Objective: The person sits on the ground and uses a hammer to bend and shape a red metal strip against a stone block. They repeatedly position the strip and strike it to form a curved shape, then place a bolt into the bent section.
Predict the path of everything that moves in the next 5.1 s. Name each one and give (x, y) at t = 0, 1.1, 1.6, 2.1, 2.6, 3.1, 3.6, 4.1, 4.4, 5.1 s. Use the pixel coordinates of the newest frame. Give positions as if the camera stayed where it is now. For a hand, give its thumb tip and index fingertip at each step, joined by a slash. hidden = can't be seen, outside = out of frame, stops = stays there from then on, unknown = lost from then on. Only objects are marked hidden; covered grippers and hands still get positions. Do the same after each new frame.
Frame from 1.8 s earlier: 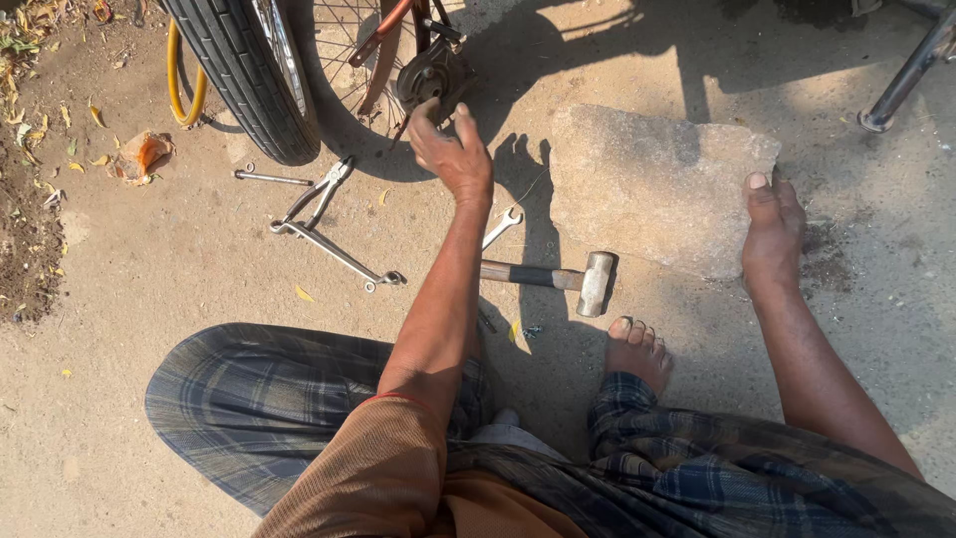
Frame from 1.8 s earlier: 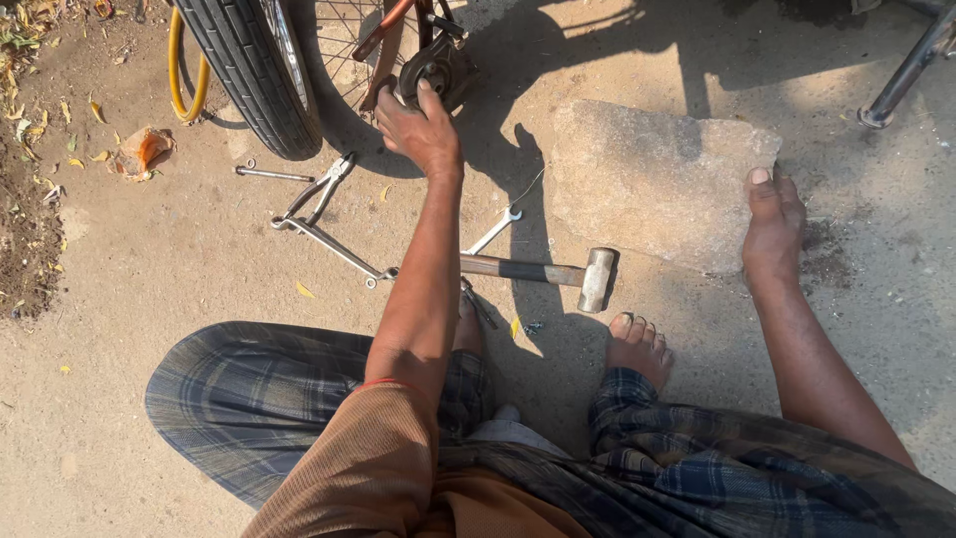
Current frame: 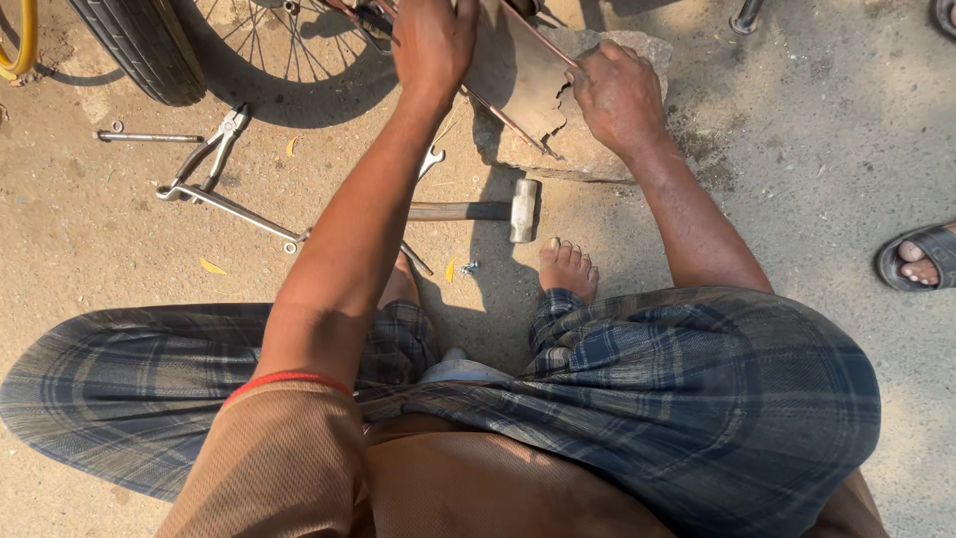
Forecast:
red U-shaped metal strip: hidden hidden (760, 212) (680, 217) (672, 228) (648, 256) (666, 221) (667, 173) (682, 220) (696, 228)
clear plastic sleeve: hidden hidden (760, 212) (680, 217) (672, 228) (648, 256) (666, 221) (667, 173) (682, 220) (696, 228)
right hand: (579, 77)/(585, 71) outside outside/(938, 93) (733, 148)/(697, 163) (713, 158)/(679, 169) (768, 136)/(717, 173) (738, 149)/(751, 96) (652, 189)/(643, 183) (688, 199)/(662, 195) (728, 175)/(681, 186)

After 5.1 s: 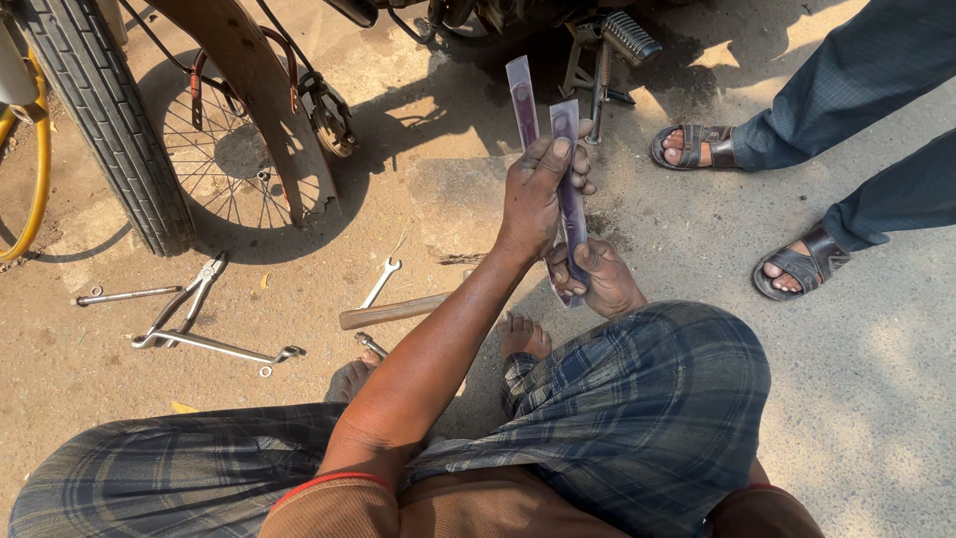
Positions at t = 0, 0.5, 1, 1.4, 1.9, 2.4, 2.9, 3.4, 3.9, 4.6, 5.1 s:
red U-shaped metal strip: (574, 281) (561, 290) (556, 310) (521, 313) (463, 291) (424, 287) (475, 240) (588, 211) (509, 318) (518, 305) (493, 267)
clear plastic sleeve: (574, 281) (561, 290) (556, 311) (525, 315) (475, 295) (450, 297) (499, 242) (617, 183) (525, 309) (536, 294) (507, 248)
left hand: (565, 143)/(589, 130) (564, 175)/(555, 154) (562, 173)/(565, 190) (553, 182)/(549, 197) (533, 163)/(519, 180) (537, 184)/(521, 194) (510, 174)/(524, 193) (614, 231)/(606, 155) (609, 151)/(606, 135) (559, 108)/(558, 111) (573, 192)/(567, 161)
right hand: (586, 247)/(560, 263) (602, 241)/(576, 258) (629, 233)/(602, 261) (667, 188)/(605, 196) (691, 66)/(668, 56) (624, 81)/(617, 97) (765, 54)/(745, 74) (768, 53)/(743, 61) (705, 94)/(719, 55) (649, 105)/(635, 85) outside/(650, 10)

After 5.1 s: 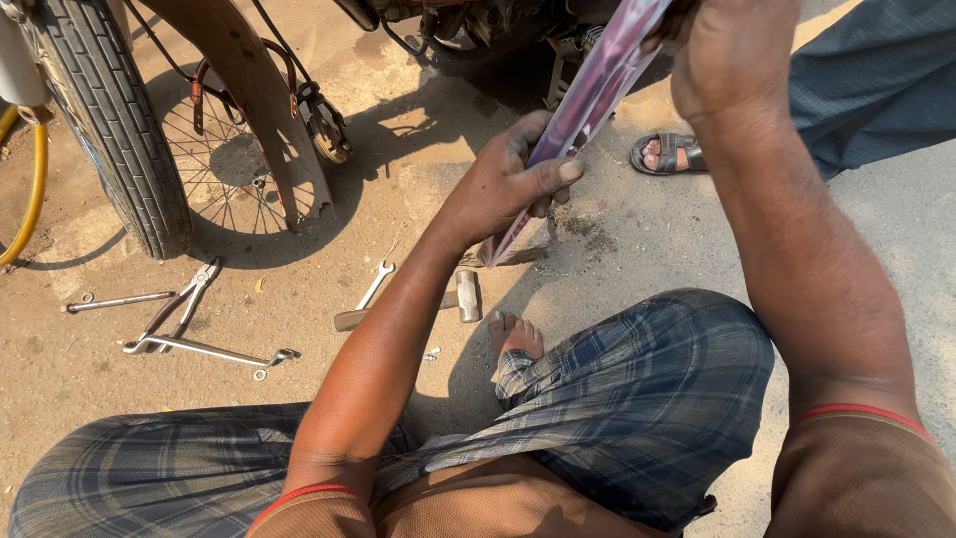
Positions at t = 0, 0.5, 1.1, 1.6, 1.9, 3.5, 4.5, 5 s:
rusty cracked mudguard: (254, 82) (254, 82) (254, 82) (254, 82) (254, 82) (317, 162) (369, 152) (377, 145)
red U-shaped metal strip: (500, 251) (543, 243) (500, 407) (460, 408) (405, 368) (500, 222) (488, 190) (434, 174)
clear plastic sleeve: (511, 236) (561, 240) (542, 355) (610, 288) (654, 246) (467, 107) stops
left hand: (575, 176)/(567, 150) (519, 177)/(565, 180) (582, 81)/(600, 78) (631, 193)/(643, 177) (548, 233)/(556, 225) (306, 139)/(306, 139) (398, 224)/(398, 231) (426, 200)/(428, 210)
right hand: outside/(643, 5) outside (647, 1)/(626, 39) unknown

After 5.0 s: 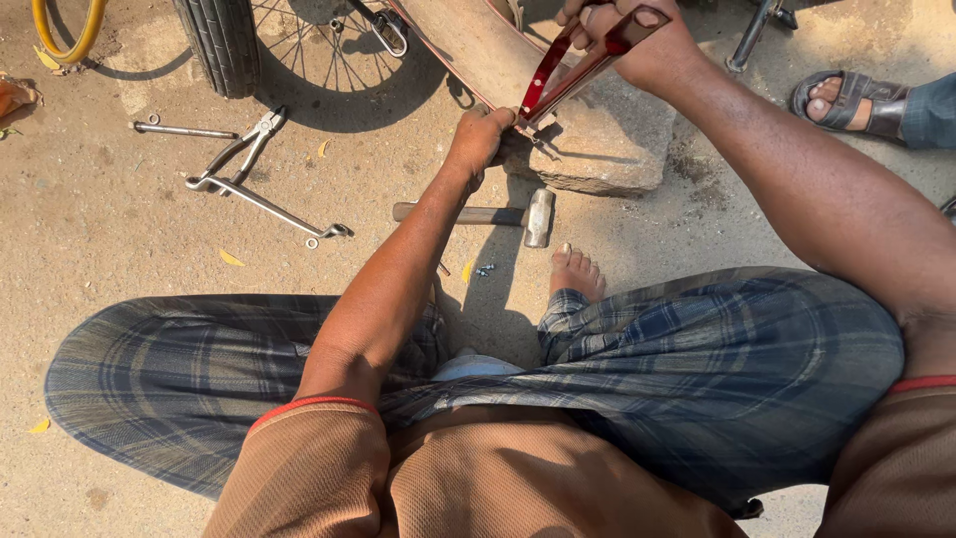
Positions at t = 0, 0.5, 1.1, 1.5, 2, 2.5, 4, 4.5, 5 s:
rusty cracked mudguard: (478, 52) (461, 40) (458, 30) (463, 28) (471, 13) (466, 15) hidden hidden (513, 128)
red U-shaped metal strip: (538, 93) (534, 80) (521, 81) (522, 82) (521, 78) (524, 81) hidden hidden (505, 111)
left hand: (514, 112)/(512, 123) (510, 97)/(529, 122) (487, 88)/(477, 87) (486, 96)/(494, 99) (502, 103)/(491, 83) (503, 94)/(493, 92) unknown
right hand: (588, 12)/(567, 13) (563, 39)/(555, 37) (551, 22)/(545, 35) (547, 23)/(546, 28) (538, 23)/(536, 32) (546, 27)/(542, 36) (667, 146)/(690, 129) (653, 169)/(677, 140) (481, 268)/(502, 247)

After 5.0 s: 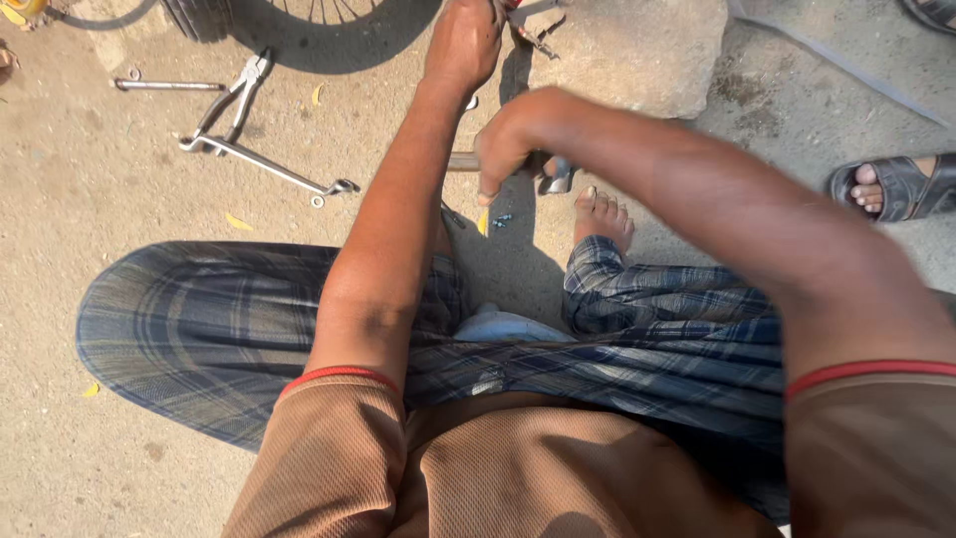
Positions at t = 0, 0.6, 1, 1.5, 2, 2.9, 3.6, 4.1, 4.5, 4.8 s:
rusty cracked mudguard: (530, 18) outside outside outside outside outside outside outside outside outside
red U-shaped metal strip: (512, 4) outside outside outside outside outside outside outside outside outside
wooden-handled hammer: (535, 164) (535, 164) (535, 164) (535, 164) (535, 164) (535, 164) (535, 164) (524, 160) (534, 175) (601, 161)
steel bolt-like punch: (453, 217) (481, 188) (502, 167) (530, 137) outside outside outside outside outside outside
left hand: (498, 4)/outside (506, 1)/outside outside outside outside outside outside outside outside outside
right hand: (491, 197)/(512, 172) (450, 200)/(456, 196) (454, 201)/(459, 195) (558, 163)/(559, 157) outside outside (524, 35)/(542, 35) (438, 161)/(482, 142) (496, 165)/(518, 169) (610, 183)/(594, 181)

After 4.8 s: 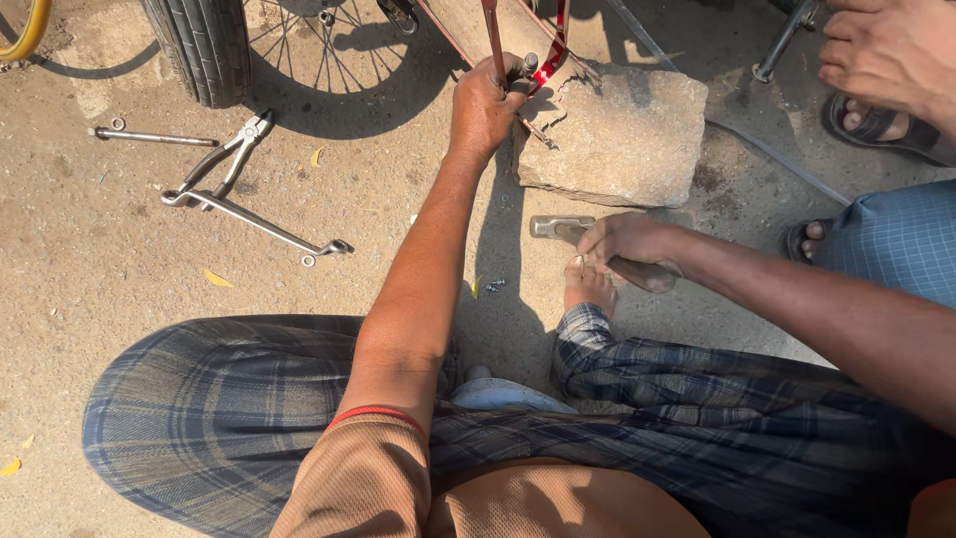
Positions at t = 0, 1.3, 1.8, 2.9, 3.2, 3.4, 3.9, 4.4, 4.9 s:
rusty cracked mudguard: (508, 33) (489, 26) (487, 27) (491, 31) (491, 22) (492, 23) (495, 28) stops
wooden-handled hammer: (590, 239) (649, 246) (688, 231) (699, 190) (699, 190) (699, 190) (684, 213) stops
steel bolt-like punch: (527, 69) (513, 70) (513, 74) (510, 72) (511, 69) (511, 72) (506, 68) stops
right hand: (594, 257)/(578, 254) (693, 276)/(665, 242) (731, 211)/(726, 205) (545, 50)/(549, 37) (575, 125)/(556, 97) (581, 139)/(557, 111) (704, 208)/(698, 182) (691, 215)/(702, 206) (698, 211)/(703, 199)

